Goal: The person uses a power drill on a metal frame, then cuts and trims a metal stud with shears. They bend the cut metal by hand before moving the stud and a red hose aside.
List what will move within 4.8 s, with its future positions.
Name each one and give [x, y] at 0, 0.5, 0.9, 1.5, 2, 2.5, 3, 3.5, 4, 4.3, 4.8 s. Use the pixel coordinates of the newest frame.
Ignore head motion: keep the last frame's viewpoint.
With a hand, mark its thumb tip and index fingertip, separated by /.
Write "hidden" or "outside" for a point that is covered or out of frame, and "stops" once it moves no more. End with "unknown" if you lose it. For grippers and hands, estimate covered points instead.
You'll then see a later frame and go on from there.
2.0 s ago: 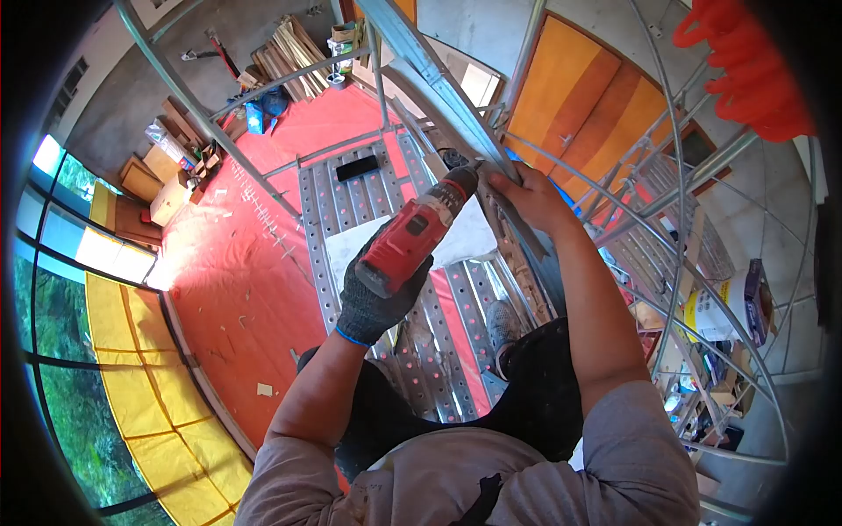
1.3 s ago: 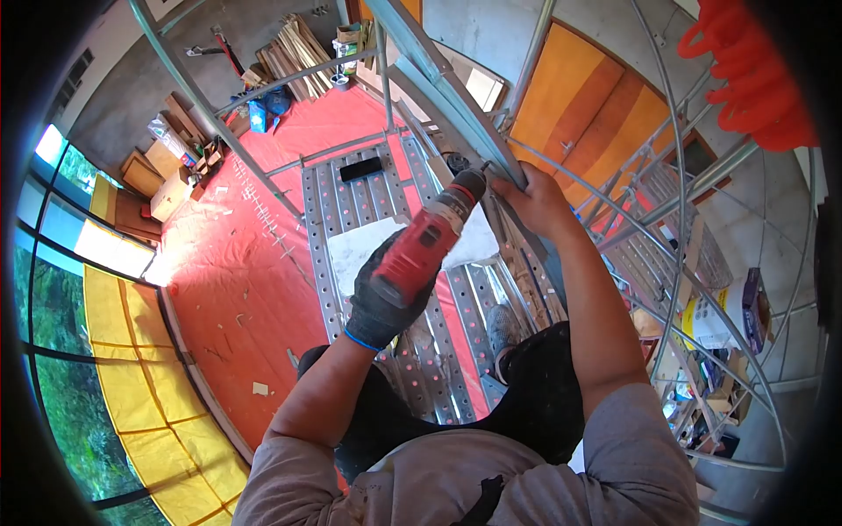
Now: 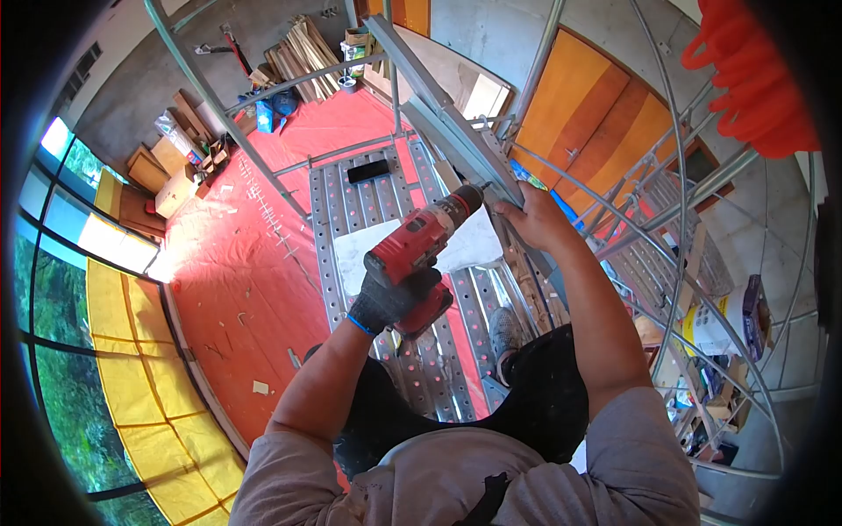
red cordless drill: [417, 243] [431, 247] [397, 250] [381, 270] stops
metal stud with cross brace: [463, 147] [474, 168] [485, 177] [453, 183] [433, 192] [419, 201] [410, 202] [404, 205] [392, 213] [393, 209] [422, 171]
left hand: [428, 277]/[427, 247] [431, 277]/[429, 247] [393, 255]/[391, 248] [379, 271]/[375, 255] [345, 392]/[343, 396] [360, 387]/[358, 393] [366, 389]/[365, 397] [373, 393]/[371, 402] [381, 400]/[379, 410] [379, 402]/[376, 413] [312, 327]/[301, 326]
right hand: [495, 204]/[514, 187] [504, 212]/[518, 201] [518, 220]/[531, 210] [489, 220]/[503, 208] [465, 223]/[478, 216] [449, 223]/[460, 218] [441, 217]/[449, 213] [431, 217]/[440, 211] [419, 221]/[424, 217] [422, 220]/[429, 217] [444, 194]/[449, 194]

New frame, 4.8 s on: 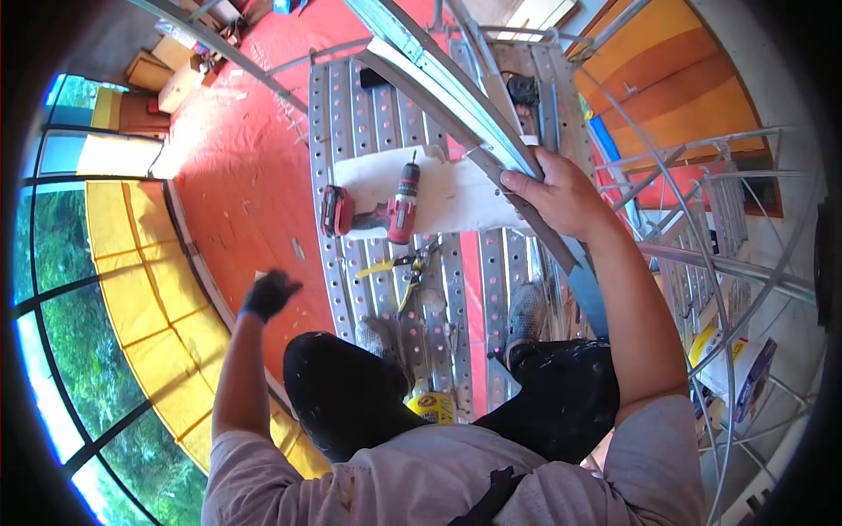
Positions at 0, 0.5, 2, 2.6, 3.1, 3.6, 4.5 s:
metal stud with cross brace: [474, 121] [530, 96] [537, 87] [490, 100] [460, 111] [458, 108] [464, 124]
left hand: [300, 289]/[287, 285] [533, 207]/[531, 166] [534, 321]/[528, 231] [503, 269]/[501, 214] [467, 247]/[473, 207] [460, 232]/[461, 199] [423, 321]/[419, 267]
right hand: [505, 177]/[510, 168] [598, 179]/[564, 150] [589, 206]/[571, 172] [538, 248]/[559, 192] [540, 243]/[545, 214] [532, 270]/[543, 221] [544, 241]/[600, 180]

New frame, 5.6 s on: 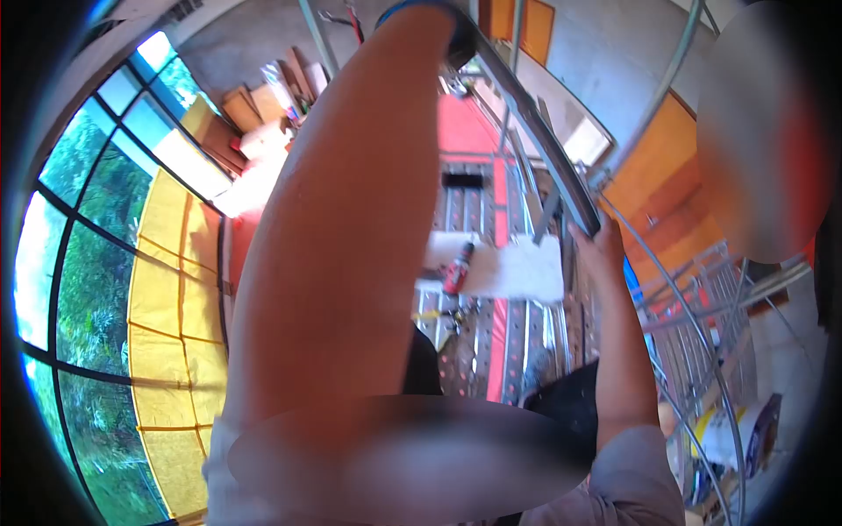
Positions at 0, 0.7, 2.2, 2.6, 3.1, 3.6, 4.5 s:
metal stud with cross brace: [542, 142] [557, 159] [497, 268] [482, 302] [476, 305] stops
yellow-handled tin snips: [450, 320] [458, 316] [434, 277] [413, 320] [404, 323] stops
left hand: [445, 59]/[434, 55] [458, 347]/[439, 308] [379, 288]/[392, 250] [365, 338]/[375, 307] [364, 342]/[369, 308] [363, 342]/[365, 323] [365, 345]/[369, 319]
right hand: [575, 226]/[594, 209] [573, 220]/[600, 200] [560, 292]/[550, 253] [538, 313]/[521, 281] [532, 313]/[515, 284] stops

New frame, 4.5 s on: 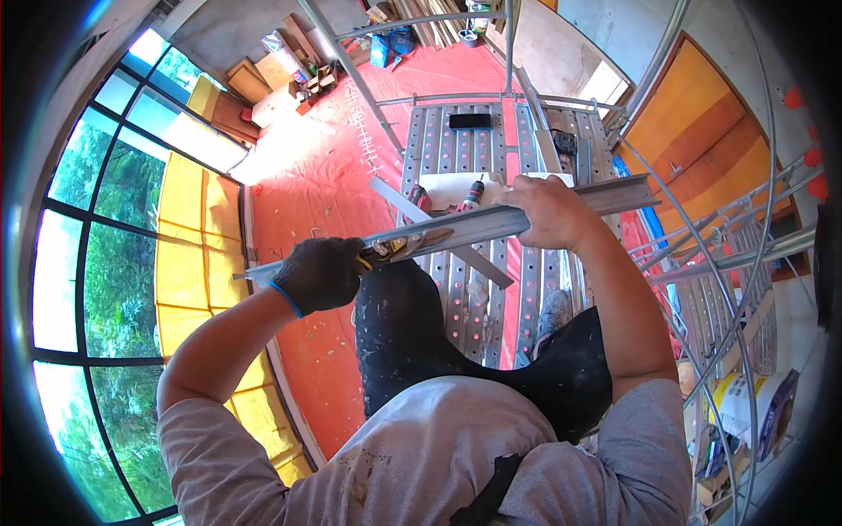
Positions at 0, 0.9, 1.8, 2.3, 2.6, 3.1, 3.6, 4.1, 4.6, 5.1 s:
metal stud with cross brace: [467, 227] [464, 228] [458, 227] [461, 226] [460, 225] [461, 224] [468, 170] [469, 137] [480, 108] [500, 88]
yellow-handled tin snips: [389, 249] [379, 248] [365, 247] [371, 251] [373, 250] [378, 255] [373, 254] [472, 282] [499, 198] [509, 175]
left hand: [354, 278]/[359, 252] [346, 273]/[350, 243] [342, 272]/[344, 241] [343, 279]/[346, 244] [341, 278]/[344, 241] [346, 282]/[348, 266] [359, 296]/[352, 260] [452, 353]/[468, 327] [492, 202]/[520, 207] [514, 173]/[525, 185]
right hand: [525, 237]/[505, 204] [523, 239]/[503, 205] [523, 236]/[502, 203] [521, 231]/[500, 200] [522, 231]/[498, 201] [522, 230]/[497, 200] [522, 211]/[524, 194] [508, 188]/[514, 179] [516, 169]/[520, 161] [522, 156]/[536, 132]

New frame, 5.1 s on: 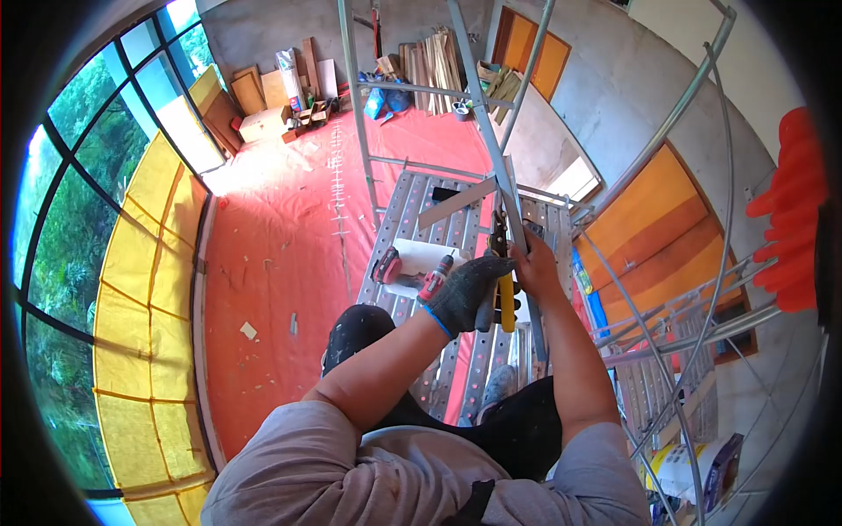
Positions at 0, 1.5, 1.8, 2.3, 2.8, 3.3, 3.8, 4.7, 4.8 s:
metal stud with cross brace: [504, 181] [532, 191] [534, 189] [528, 195] [505, 213] [500, 222] [496, 229] [470, 235] [469, 237]
yellow-handled tin snips: [501, 260] [462, 183] [463, 184] [438, 166] [418, 207] [408, 218] [409, 250] [407, 287] [411, 290]
left hand: [508, 260]/[512, 271] [425, 201]/[444, 153] [416, 202]/[442, 154] [389, 179]/[417, 140] [376, 226]/[404, 184] [366, 245]/[395, 203] [373, 285]/[398, 249] [387, 324]/[396, 300] [385, 330]/[390, 317]
right hand: [509, 244]/[523, 225] [543, 241]/[523, 248] [543, 245]/[524, 252] [535, 268]/[524, 257] [522, 277]/[520, 260] [522, 282]/[517, 264] [516, 287]/[514, 278] [486, 289]/[494, 280] [486, 293]/[493, 283]

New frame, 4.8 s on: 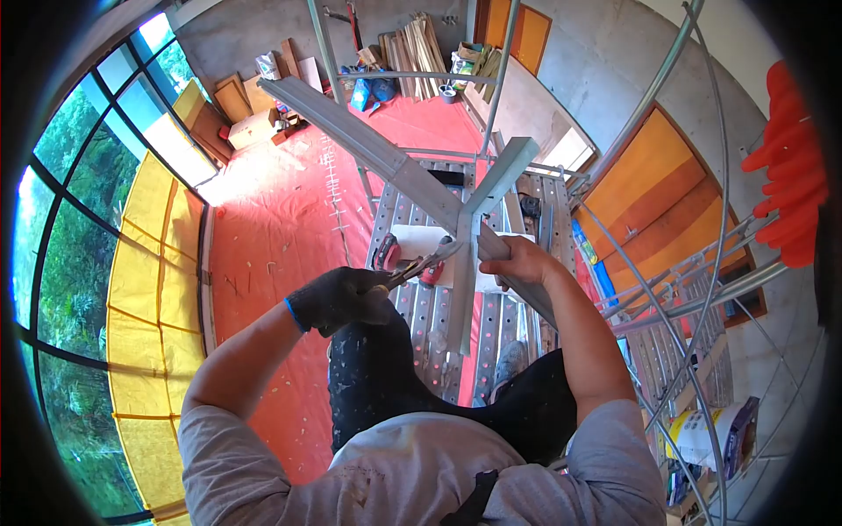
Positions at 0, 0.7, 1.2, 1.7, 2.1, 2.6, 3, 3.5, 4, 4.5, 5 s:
metal stud with cross brace: [460, 214] [464, 213] [459, 210] [461, 207] [457, 205] [457, 203] [459, 203] [453, 199] stops
left hand: [383, 315]/[387, 301] [396, 318]/[403, 281] [395, 312]/[393, 290] [395, 306]/[390, 292] [399, 306]/[392, 288] [414, 314]/[396, 290] [422, 315]/[406, 294] [421, 311]/[406, 291] [415, 302]/[397, 273] [407, 296]/[394, 277] [410, 299]/[382, 266]
right hand: [483, 269]/[490, 259] [481, 265]/[491, 241] [482, 269]/[486, 242] [477, 266]/[485, 241] [470, 262]/[483, 240] [464, 268]/[486, 243] [464, 266]/[486, 242] [459, 260]/[477, 240] [451, 262]/[473, 243] [449, 256]/[472, 240] [444, 257]/[469, 244]

